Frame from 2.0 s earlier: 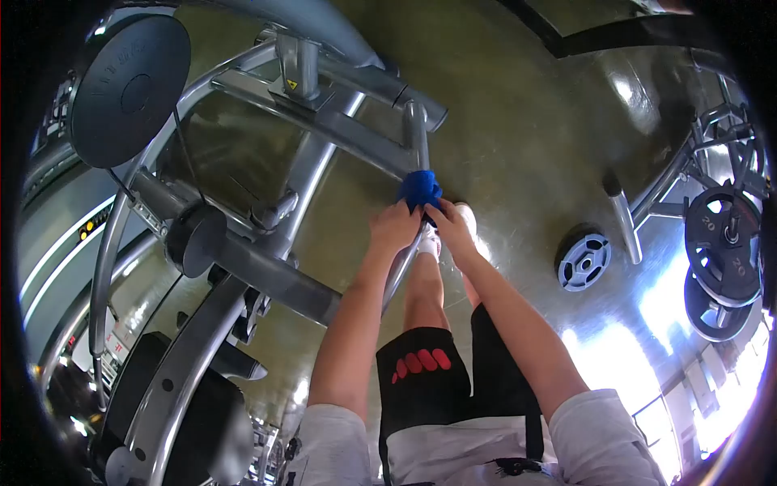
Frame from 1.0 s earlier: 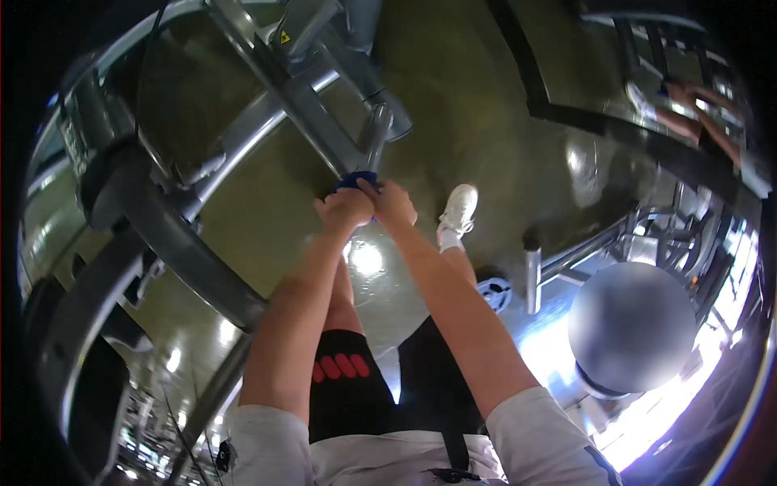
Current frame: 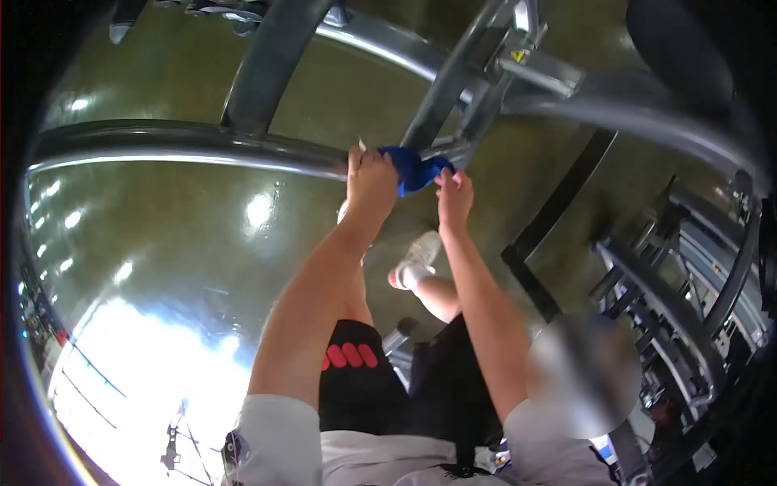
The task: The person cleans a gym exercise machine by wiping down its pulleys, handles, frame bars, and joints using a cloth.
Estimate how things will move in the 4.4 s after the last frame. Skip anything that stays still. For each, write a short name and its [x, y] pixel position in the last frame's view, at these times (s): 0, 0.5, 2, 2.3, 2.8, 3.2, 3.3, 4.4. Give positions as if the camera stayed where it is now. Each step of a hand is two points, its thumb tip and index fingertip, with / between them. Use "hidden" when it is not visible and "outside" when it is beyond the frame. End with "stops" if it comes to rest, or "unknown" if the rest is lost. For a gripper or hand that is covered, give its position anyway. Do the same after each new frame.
blue cleaning cloth: [413, 170] [450, 159] [462, 158] [458, 155] [460, 148] [472, 159] [474, 155] [470, 165]
left hand: [392, 175]/[380, 161] [432, 155]/[396, 146] [455, 176]/[454, 171] [455, 169]/[460, 154] [453, 154]/[460, 145] [444, 183]/[454, 178] [444, 181]/[452, 172] [448, 153]/[447, 155]
right hand: [442, 171]/[445, 173] [477, 144]/[475, 141] [467, 167]/[448, 144] [457, 173]/[442, 150] [455, 167]/[443, 138] [478, 163]/[472, 134] [484, 158]/[475, 130] [496, 180]/[500, 180]

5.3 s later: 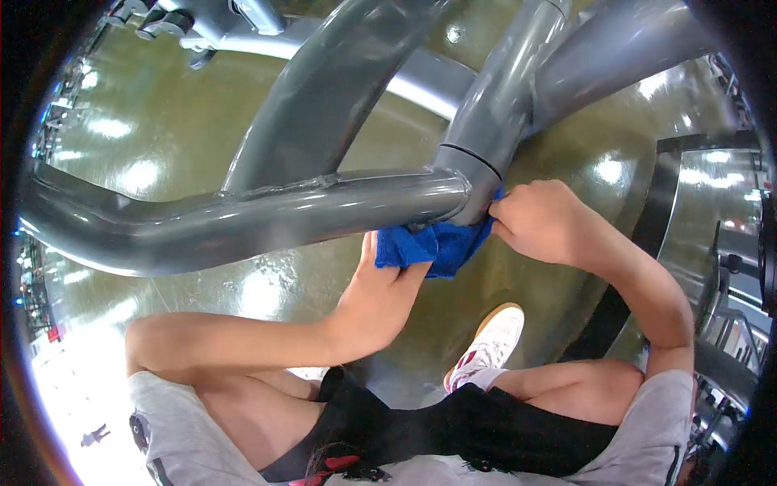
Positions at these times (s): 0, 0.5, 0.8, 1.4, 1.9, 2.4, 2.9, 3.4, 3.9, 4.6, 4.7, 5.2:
blue cleaning cloth: [437, 247] [446, 259] [444, 261] [414, 291] [454, 255] [439, 212] [471, 195] [447, 215] [478, 120] [396, 193] [394, 190] [437, 110]
left hand: [431, 252]/[419, 229] [450, 238]/[445, 218] [438, 247]/[425, 215] [386, 262]/[391, 257] [366, 205]/[374, 203] [382, 199]/[404, 199] [427, 318]/[421, 346] [414, 242]/[447, 313] [346, 179]/[383, 115] [234, 106]/[245, 56] [319, 157]/[333, 66] [336, 163]/[332, 31]
right hand: [500, 228]/[514, 226] [500, 281]/[511, 270] [502, 302]/[519, 287] [487, 356]/[508, 332] [528, 192]/[531, 175] [433, 194]/[413, 154] [473, 119]/[458, 98] [437, 170]/[425, 154] [418, 148]/[457, 152] [396, 254]/[381, 204] [365, 246]/[354, 188] [458, 41]/[407, 81]

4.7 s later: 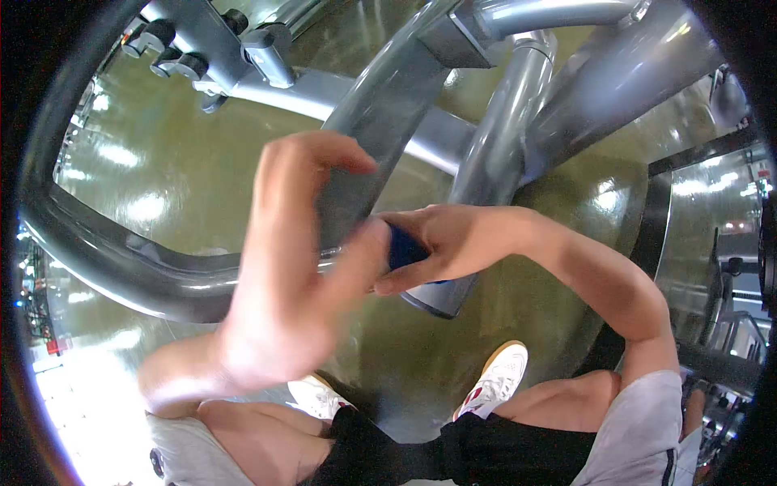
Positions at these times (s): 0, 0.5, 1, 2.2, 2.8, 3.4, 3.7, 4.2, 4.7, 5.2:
blue cleaning cloth: [404, 249] [438, 187] [404, 74] [433, 82] [445, 131] [451, 121] [375, 156] [362, 69] [272, 191] [268, 247]
left hand: [350, 231]/[359, 159] [360, 232]/[355, 124] [360, 229]/[327, 122] [402, 245]/[389, 150] [393, 245]/[395, 156] [399, 236]/[380, 128] [377, 247]/[367, 161] [391, 275]/[391, 244] [403, 366]/[413, 348] [391, 403]/[408, 377]
right hand: [383, 297]/[370, 246] [453, 128]/[414, 161] [363, 162]/[389, 78] [426, 144]/[433, 116] [454, 93]/[450, 74] [451, 127]/[451, 118] [383, 287]/[374, 259] [336, 109]/[348, 85] [268, 233]/[291, 213] [324, 273]/[340, 239]

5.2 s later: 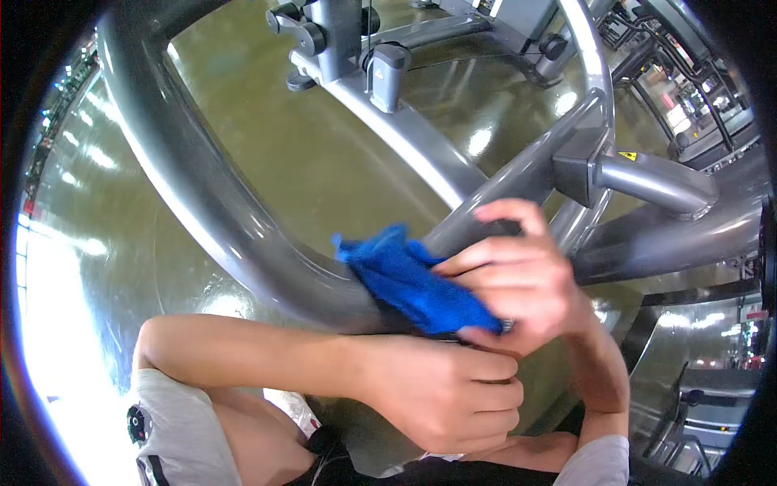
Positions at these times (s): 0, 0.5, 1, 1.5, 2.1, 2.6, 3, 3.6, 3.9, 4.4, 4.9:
blue cleaning cloth: [410, 279] [527, 211] [421, 235] [517, 190] [522, 200] [551, 181] [545, 179] [598, 198] [595, 184] [599, 198] [610, 207]
left hand: [459, 433]/[484, 414] [457, 433]/[477, 413] [456, 421]/[474, 410] [516, 310]/[550, 278] [545, 185]/[515, 135] [606, 123]/[596, 124] [587, 108]/[571, 129] [588, 147]/[605, 128] [600, 182]/[609, 148] [595, 198]/[607, 172] [623, 178]/[617, 160]
right hand: [465, 322]/[481, 301] [623, 167]/[544, 169] [410, 274]/[418, 234] [533, 242]/[544, 204] [515, 229]/[529, 215] [546, 202]/[565, 169] [549, 202]/[578, 162] [593, 231]/[610, 211] [613, 184]/[611, 155] [557, 233]/[601, 199] [576, 244]/[608, 211]

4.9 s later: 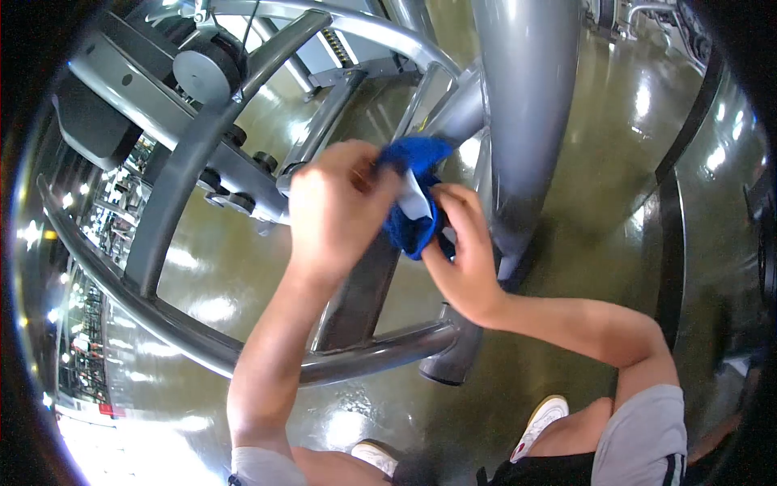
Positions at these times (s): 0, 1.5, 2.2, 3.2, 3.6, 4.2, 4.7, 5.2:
blue cleaning cloth: [415, 194] [454, 113] [456, 153] [452, 293] [512, 257] [505, 165] [499, 233] [482, 289]
left hand: [386, 173]/[375, 164] [437, 133]/[441, 101] [439, 152]/[429, 107] [386, 197]/[389, 229] [469, 296]/[426, 269] [512, 191]/[492, 177] [499, 268]/[487, 234] [474, 348]/[468, 333]
right hand: [426, 241]/[427, 194] [436, 150]/[466, 113] [447, 212]/[486, 139] [508, 354]/[509, 303] [596, 235]/[593, 193] [563, 101]/[588, 64] [520, 250]/[545, 212] [494, 327]/[484, 303]

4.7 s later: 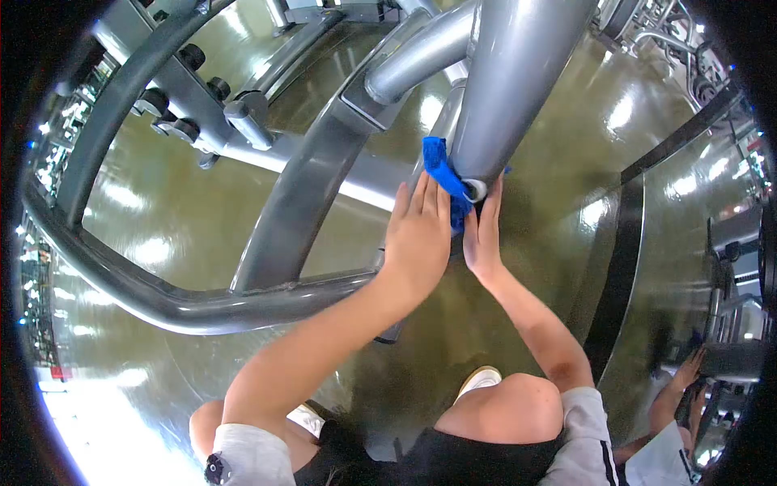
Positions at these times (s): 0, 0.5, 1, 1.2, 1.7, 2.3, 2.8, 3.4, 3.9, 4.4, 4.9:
blue cleaning cloth: [449, 182] [424, 237] [416, 201] [425, 236] [441, 215] [431, 284] [408, 338] [509, 159] [470, 238] [470, 213] [522, 208]
left hand: [444, 219]/[436, 179] [407, 300]/[403, 283] [391, 271]/[391, 243] [381, 261]/[377, 264] [377, 242]/[385, 237] [397, 257]/[388, 221] [404, 261]/[401, 217] [430, 270]/[409, 206] [427, 272]/[408, 206] stops
right hand: [469, 206]/[503, 172] [431, 281]/[424, 251] [407, 247]/[404, 215] [409, 291]/[407, 261] [433, 223]/[435, 202] [430, 277]/[446, 250] [403, 309]/[389, 295] [503, 180]/[529, 138] [459, 252]/[462, 231] [463, 220]/[467, 207] [519, 206]/[545, 194]

